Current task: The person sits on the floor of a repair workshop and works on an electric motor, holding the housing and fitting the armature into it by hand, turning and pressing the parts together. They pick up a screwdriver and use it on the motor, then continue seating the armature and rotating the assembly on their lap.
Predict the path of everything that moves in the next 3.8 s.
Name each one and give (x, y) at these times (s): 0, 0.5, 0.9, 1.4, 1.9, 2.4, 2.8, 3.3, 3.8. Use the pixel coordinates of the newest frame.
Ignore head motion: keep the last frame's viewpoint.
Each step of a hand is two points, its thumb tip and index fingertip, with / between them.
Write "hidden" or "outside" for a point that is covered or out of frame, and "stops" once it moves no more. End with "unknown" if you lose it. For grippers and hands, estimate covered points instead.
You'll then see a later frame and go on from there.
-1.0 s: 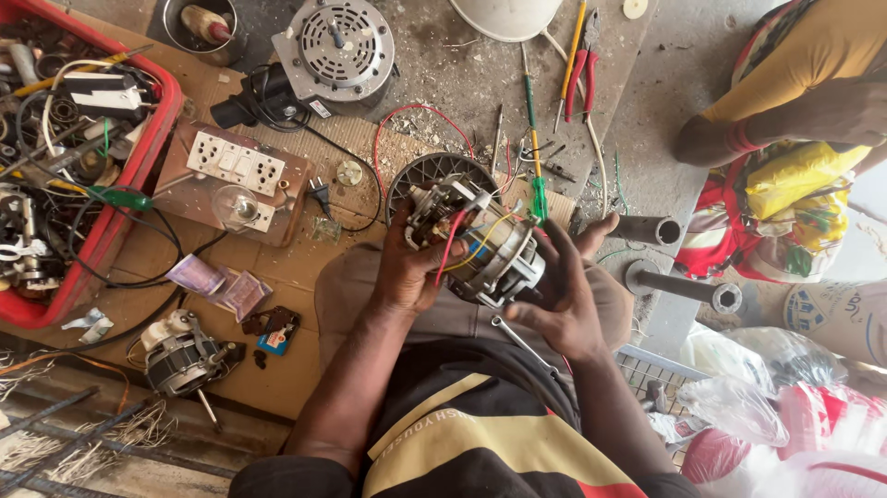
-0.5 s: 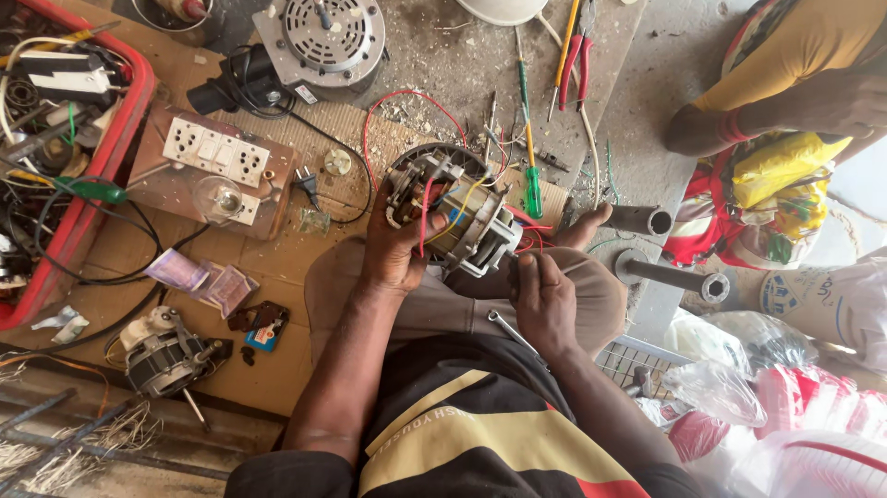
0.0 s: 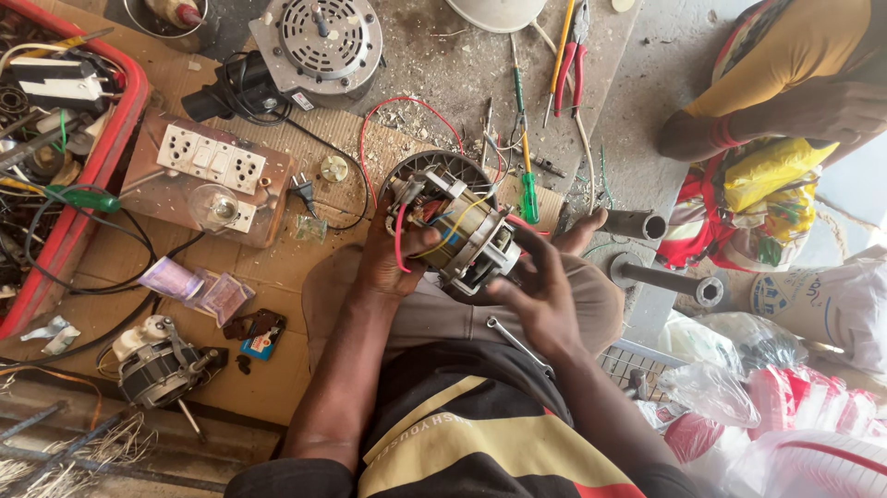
electric motor with coloured wires: (455, 231) (452, 240) (473, 246) (503, 250) (510, 247) (490, 231) (489, 229) (477, 223) (474, 228)
left hand: (432, 235)/(417, 179) (406, 224)/(414, 183) (401, 223)/(446, 187) (469, 217)/(483, 211) (486, 187)/(490, 207) (451, 171)/(468, 152) (493, 244)/(465, 161) (497, 233)/(458, 157) (497, 234)/(456, 164)
right hand: (494, 281)/(518, 234) (462, 301)/(504, 246) (483, 315)/(500, 226) (526, 320)/(518, 250) (519, 318)/(536, 226) (497, 302)/(532, 221) (485, 298)/(530, 218) (463, 287)/(518, 213) (500, 299)/(526, 222)

